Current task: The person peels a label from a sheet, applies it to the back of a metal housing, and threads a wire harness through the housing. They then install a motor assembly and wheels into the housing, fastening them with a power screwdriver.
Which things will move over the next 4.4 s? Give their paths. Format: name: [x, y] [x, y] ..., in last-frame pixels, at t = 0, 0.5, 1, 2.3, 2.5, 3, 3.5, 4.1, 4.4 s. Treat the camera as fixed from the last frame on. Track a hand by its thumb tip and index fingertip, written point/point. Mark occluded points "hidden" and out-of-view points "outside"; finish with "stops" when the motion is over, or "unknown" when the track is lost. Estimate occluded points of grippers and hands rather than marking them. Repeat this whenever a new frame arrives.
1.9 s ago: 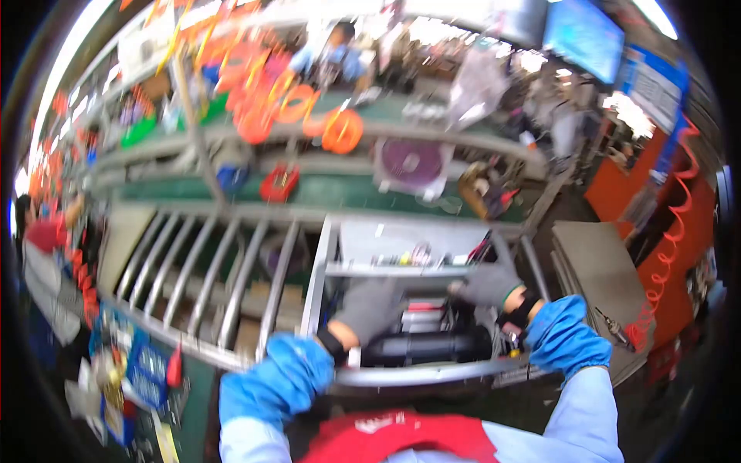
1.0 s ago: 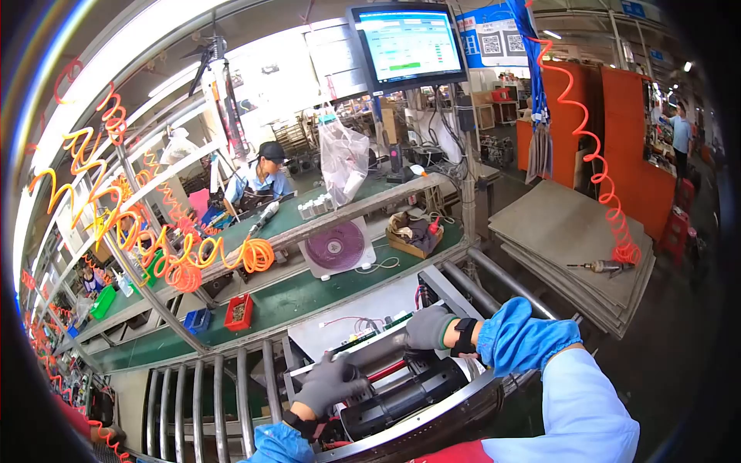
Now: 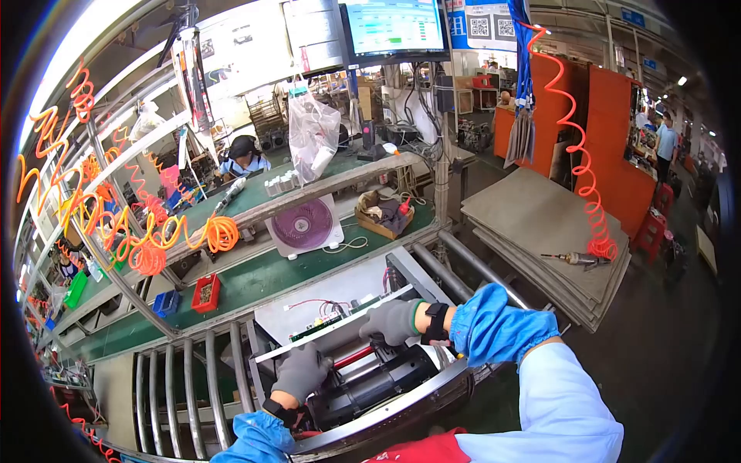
left hand: [330, 364]/[316, 349] [332, 362]/[323, 354] [334, 360]/[326, 356] stops
right hand: [379, 342]/[367, 332] [384, 346]/[369, 332] [384, 345]/[366, 335] [365, 348]/[362, 333] [370, 348]/[366, 337] [360, 351]/[357, 341] [360, 352]/[356, 343] [359, 349]/[357, 339] [362, 344]/[362, 332]

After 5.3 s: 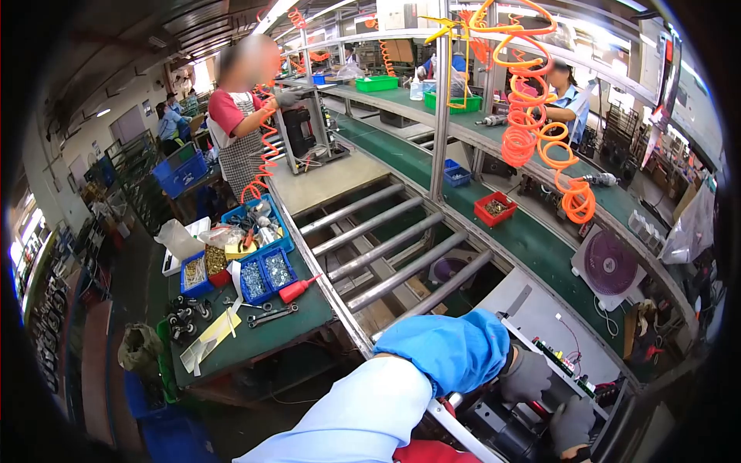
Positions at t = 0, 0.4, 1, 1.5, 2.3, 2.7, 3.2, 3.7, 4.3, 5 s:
left hand: [517, 400]/[527, 393] [519, 400]/[529, 389] [518, 400]/[527, 393] [520, 398]/[527, 390] [536, 393]/[536, 383] [525, 398]/[530, 388] [518, 402]/[531, 392] [408, 318]/[407, 313] [324, 364]/[325, 364] [281, 402]/[281, 403]
right hand: [559, 411]/[570, 408] [557, 414]/[566, 409] [561, 412]/[570, 408] [558, 415]/[569, 410] [560, 413]/[571, 411] [563, 405]/[571, 407] [564, 407]/[572, 405] [506, 384]/[510, 368] [498, 381]/[503, 371] [511, 372]/[517, 368]

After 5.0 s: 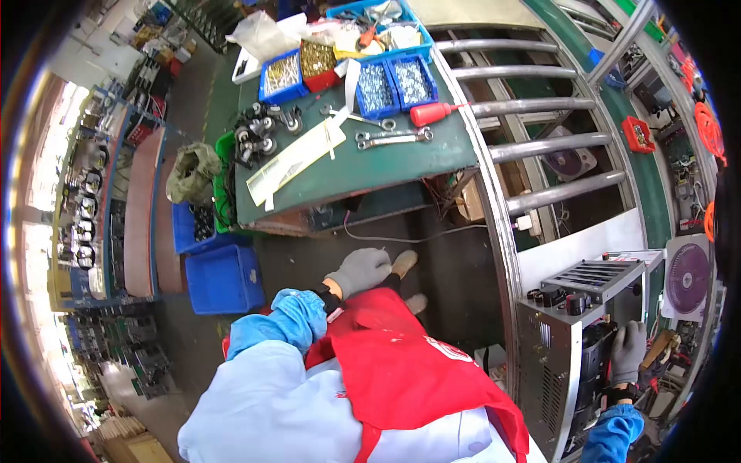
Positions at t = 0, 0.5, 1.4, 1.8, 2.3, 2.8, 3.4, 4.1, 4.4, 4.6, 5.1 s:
grey metal housing with motor: [585, 347] [585, 347] [585, 347] [594, 333] [590, 345] [587, 362] [581, 355] stops
pneumatic screwdriver: outside outside outside outside outside outside outside outside [451, 421] [437, 399] [433, 380]
brass screw: hidden hidden hidden hidden hidden hidden hidden hidden [498, 340] [479, 315] [463, 294]
left hand: [389, 265]/[385, 264] [325, 78]/[320, 75] [327, 64]/[330, 49] [314, 56]/[312, 52] [320, 43]/[332, 41] [496, 150]/[507, 167] [535, 398]/[539, 396] [514, 380]/[520, 378] [497, 335]/[502, 336] [479, 307]/[484, 313] [465, 290]/[468, 291]
right hand: [624, 329]/[629, 329] [624, 334]/[630, 328] [633, 333]/[633, 343] [631, 312]/[635, 319] [631, 321]/[632, 328] [630, 340]/[629, 342] outside outside [433, 440]/[467, 409] [419, 415]/[453, 387] [418, 396]/[447, 366]

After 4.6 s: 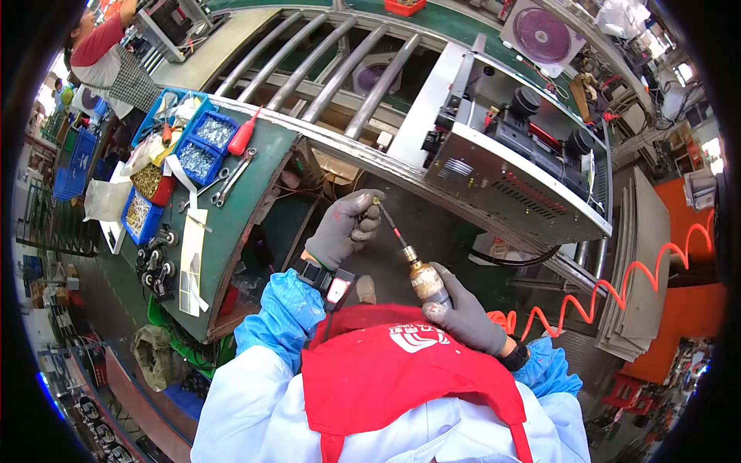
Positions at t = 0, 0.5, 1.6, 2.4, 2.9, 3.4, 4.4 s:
pneumatic screwdriver: [430, 287] [403, 277] [340, 265] [353, 246] [439, 278] [544, 325] [577, 298]
caster wheel: hidden hidden hidden [166, 238] [332, 188] [549, 255] [587, 235]
brass screw: [376, 200] [348, 200] hidden [321, 192] [391, 183] [548, 250] hidden
left hand: [367, 195]/[379, 196] [343, 195]/[352, 196] [284, 213]/[297, 210] [175, 232]/[170, 235] [316, 192]/[331, 198] [549, 261]/[541, 268] [589, 244]/[583, 242]
right hand: [424, 309]/[431, 267] [403, 296]/[406, 259] [366, 240]/[362, 281] [368, 264]/[370, 260] [439, 300]/[430, 265] [538, 341]/[535, 315] [573, 305]/[566, 292]

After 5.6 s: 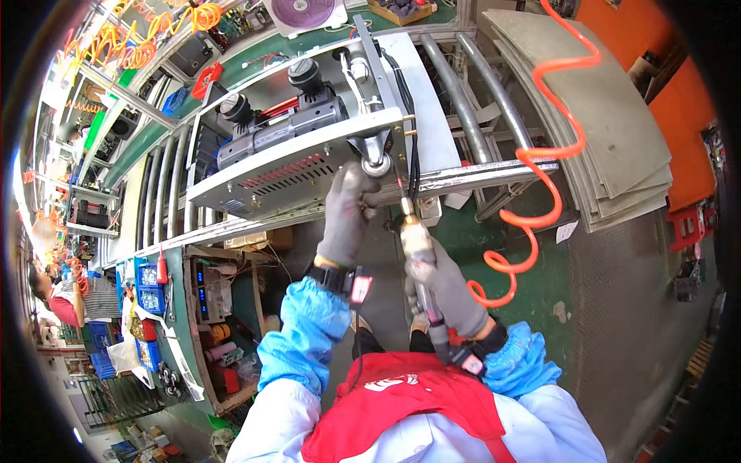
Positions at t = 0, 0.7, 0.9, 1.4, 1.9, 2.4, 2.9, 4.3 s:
pneumatic screwdriver: [419, 252] [407, 333] [404, 337] [401, 330] [389, 288] [373, 259] [369, 252] [219, 367]
brass screw: hidden hidden [331, 258] [331, 222] [332, 184] [343, 150] hidden hidden
left hand: [359, 179]/[365, 169] [316, 238]/[334, 250] [317, 242]/[335, 255] [323, 237]/[334, 249] [324, 206]/[345, 210] [365, 230]/[382, 247] [360, 224]/[377, 241] [184, 326]/[194, 323]
right hand: [409, 266]/[409, 245] [401, 364]/[400, 318] [400, 368]/[398, 320] [397, 354]/[396, 316] [381, 310]/[386, 266] [362, 261]/[364, 249] [355, 253]/[359, 245] [213, 371]/[231, 370]

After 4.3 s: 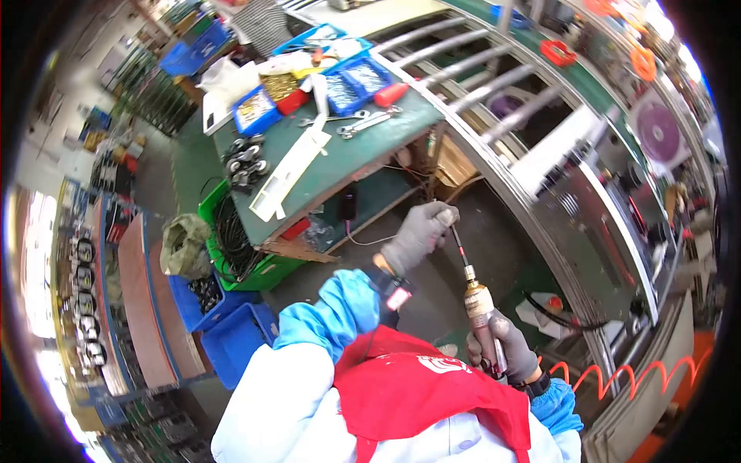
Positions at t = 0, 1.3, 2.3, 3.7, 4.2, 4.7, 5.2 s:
pneumatic screwdriver: [480, 313] [457, 282] [571, 360] [577, 351] [554, 377] [542, 381] [544, 381]
caster wheel: hidden [381, 181] [597, 323] [598, 313] stops
left hand: [453, 212]/[456, 219] [378, 177]/[385, 181] [594, 328]/[589, 323] [593, 320]/[592, 309] [574, 317]/[575, 317] [575, 317]/[571, 321] [572, 319]/[569, 321]
right hand: [495, 323]/[469, 317] [452, 294]/[451, 267] [568, 361]/[570, 354] [576, 352]/[574, 345] [550, 383]/[555, 368] [536, 389]/[541, 374] [544, 392]/[537, 375]

